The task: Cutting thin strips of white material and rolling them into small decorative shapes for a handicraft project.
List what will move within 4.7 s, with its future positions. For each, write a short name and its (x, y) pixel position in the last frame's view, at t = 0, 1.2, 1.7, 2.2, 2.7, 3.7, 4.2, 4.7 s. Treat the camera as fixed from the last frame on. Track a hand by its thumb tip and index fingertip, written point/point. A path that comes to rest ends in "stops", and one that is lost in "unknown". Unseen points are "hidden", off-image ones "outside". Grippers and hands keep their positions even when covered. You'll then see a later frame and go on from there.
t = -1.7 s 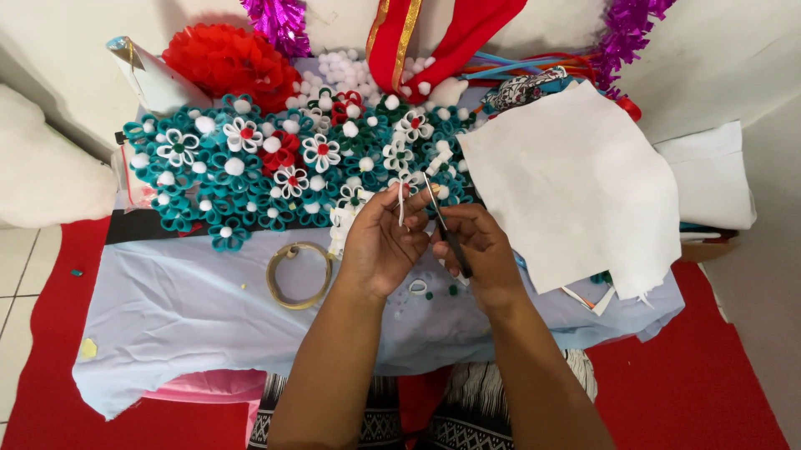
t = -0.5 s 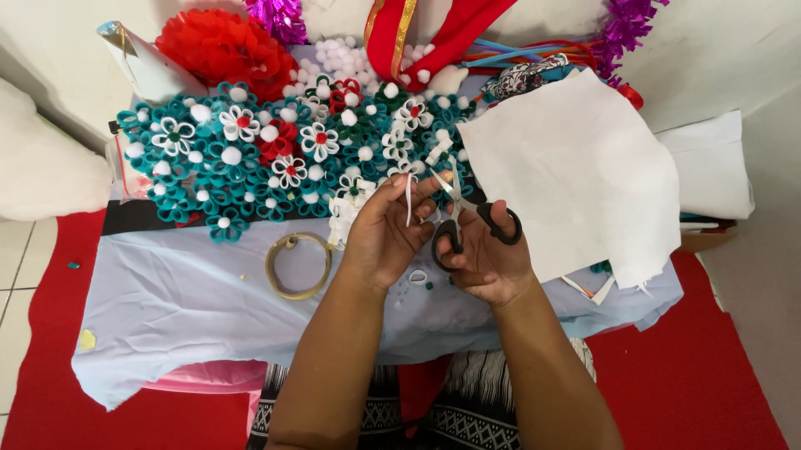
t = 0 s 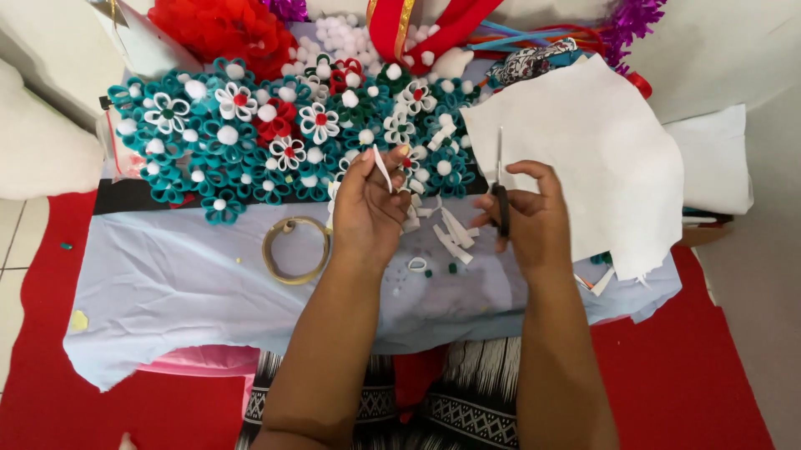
black-handled scissors: (501, 194) hidden hidden (488, 230) stops
thin white felt strip: (382, 169) (434, 192) (451, 206) (444, 195) (448, 200) (468, 198) stops
left hand: (365, 150)/(376, 162) (420, 171)/(426, 184) (445, 183)/(448, 194) (432, 172)/(439, 186) (442, 179)/(441, 196) (459, 186)/(457, 196) (464, 189)/(467, 196) (470, 200)/(470, 198)
right hand: (484, 199)/(514, 169) (483, 192)/(479, 195) (482, 196)/(480, 196) (490, 200)/(491, 199) (460, 214)/(471, 196) (476, 203)/(514, 168) (480, 195)/(520, 164) (478, 197)/(504, 166)

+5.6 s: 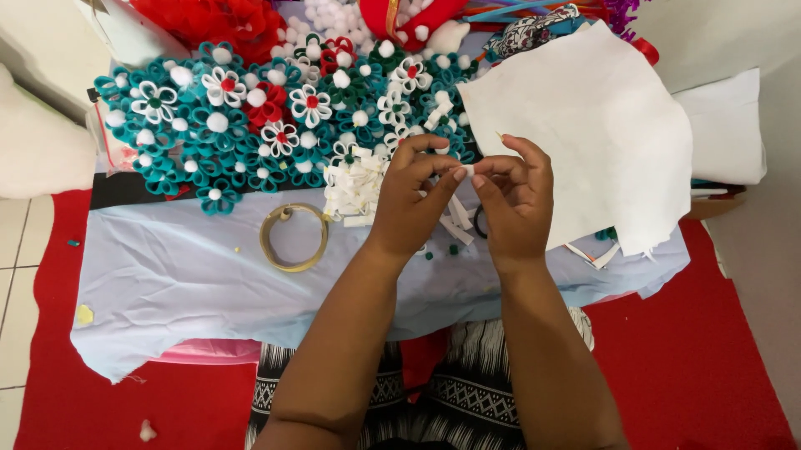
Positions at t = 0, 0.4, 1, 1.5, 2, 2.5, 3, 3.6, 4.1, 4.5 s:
right hand: (477, 173)/(506, 139) (489, 170)/(501, 149) (480, 173)/(478, 171) (476, 174)/(478, 173) (472, 174)/(470, 168) (461, 180)/(462, 182) (474, 175)/(463, 179) (478, 175)/(480, 173) (468, 172)/(468, 174) (486, 172)/(481, 163)

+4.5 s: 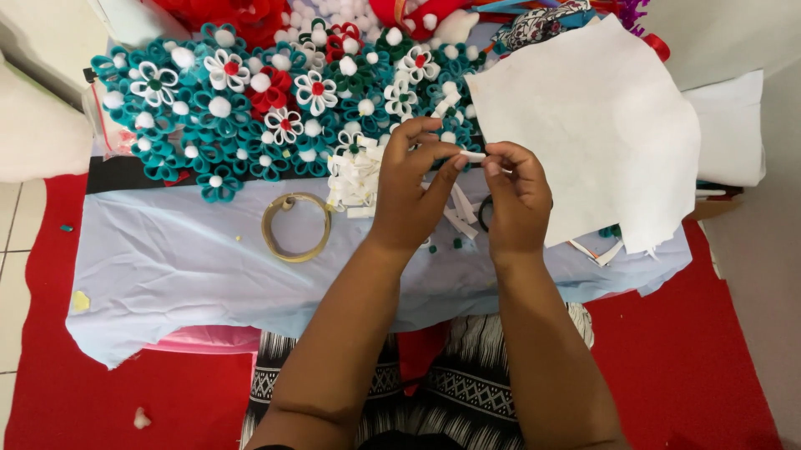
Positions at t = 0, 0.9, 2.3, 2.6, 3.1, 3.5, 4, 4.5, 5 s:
thin white felt strip: hidden hidden (460, 202) (459, 198) (473, 195) (471, 187) (465, 175) (461, 168) (460, 167)
left hand: (462, 153)/(464, 151) (455, 152)/(456, 155) (376, 139)/(378, 125) (405, 138)/(415, 132) (438, 158)/(445, 151) (458, 179)/(477, 176) (463, 174)/(459, 174) (461, 169)/(452, 171) (459, 165)/(455, 165)
right hand: (492, 165)/(487, 155) (481, 163)/(479, 143) (470, 199)/(467, 195) (452, 205)/(462, 200) (474, 165)/(460, 164) (478, 167)/(483, 139) (475, 163)/(474, 163) (469, 168)/(467, 160) (469, 165)/(466, 158)

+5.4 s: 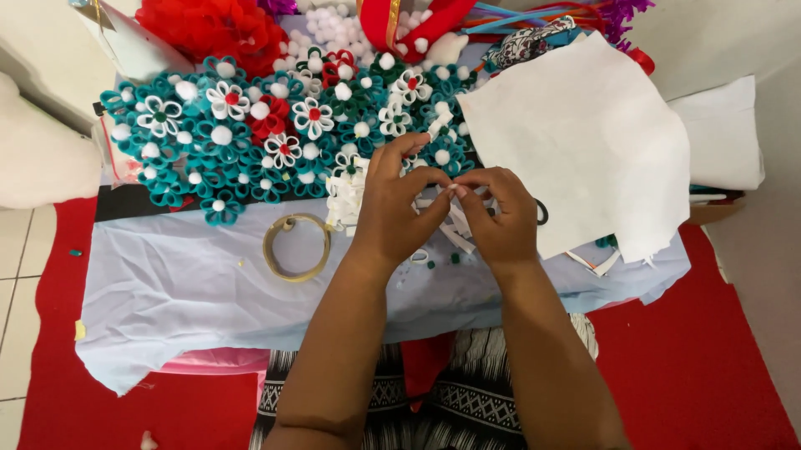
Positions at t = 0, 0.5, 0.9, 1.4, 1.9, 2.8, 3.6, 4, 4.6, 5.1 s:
thin white felt strip: (453, 188) (433, 176) (438, 184) (443, 187) (450, 191) (453, 183) (442, 178) stops
left hand: (453, 184)/(449, 183) (435, 181)/(440, 184) (437, 188)/(441, 194) (445, 191)/(448, 194) (450, 192)/(448, 194) (452, 182)/(445, 184) (445, 174)/(445, 174) (448, 180)/(447, 178) stops
right hand: (459, 185)/(456, 183) (487, 170)/(477, 168) (469, 178)/(466, 173) (464, 178)/(465, 184) (459, 191)/(480, 154) (468, 185)/(489, 156) (464, 182)/(460, 182) (460, 184)/(462, 186) (458, 187)/(459, 189) (454, 186)/(464, 171)

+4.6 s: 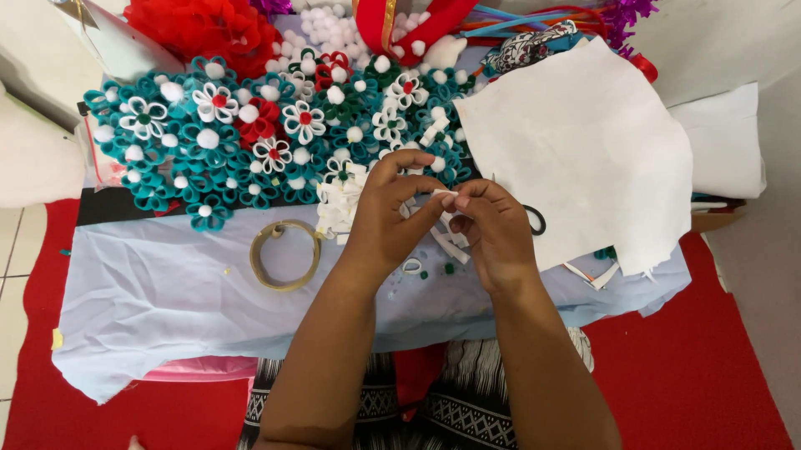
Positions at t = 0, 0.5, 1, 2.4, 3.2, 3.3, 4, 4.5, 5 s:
thin white felt strip: (444, 194) (444, 191) (445, 186) (444, 194) (448, 191) (448, 190) (445, 196) (450, 206) (450, 210)
left hand: (451, 195)/(448, 193) (447, 192)/(449, 188) (448, 193)/(448, 181) (440, 190)/(443, 189) (443, 189)/(448, 187) (442, 187)/(449, 186) (443, 192)/(451, 192) (455, 203)/(459, 189) (457, 212)/(463, 199)
right hand: (458, 197)/(459, 199) (454, 196)/(465, 180) (461, 197)/(458, 195) (451, 201)/(448, 198) (459, 195)/(450, 194) (459, 193)/(450, 193) (458, 194)/(455, 195) (459, 207)/(460, 193) (452, 211)/(447, 197)

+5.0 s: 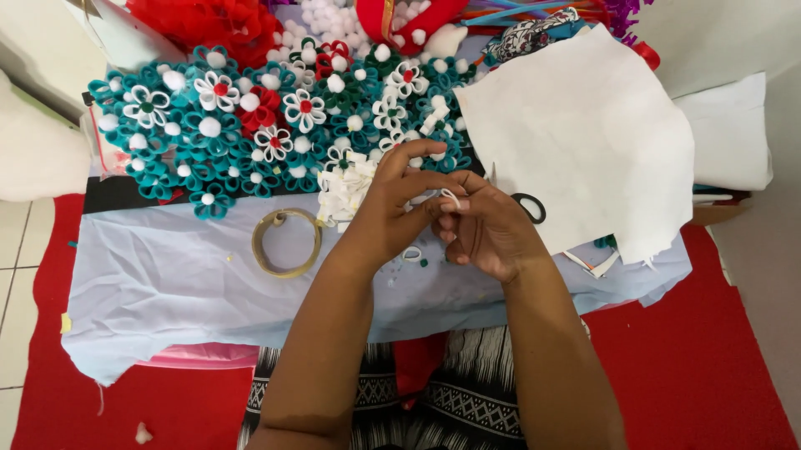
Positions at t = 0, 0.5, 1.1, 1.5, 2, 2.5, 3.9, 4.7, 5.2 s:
thin white felt strip: (449, 198) (442, 178) (420, 171) hidden hidden hidden hidden hidden hidden
left hand: (456, 199)/(463, 185) (451, 177)/(444, 177) (413, 169)/(414, 168) (356, 149)/(341, 124) (405, 163)/(415, 149) (432, 181)/(439, 164) (394, 155)/(406, 150) stops
right hand: (452, 199)/(447, 185) (463, 179)/(452, 177) (467, 176)/(447, 172) (433, 192)/(424, 190) (462, 180)/(453, 176) (467, 176)/(459, 182) (441, 191)/(440, 161) (458, 200)/(460, 157) (445, 208)/(446, 155)

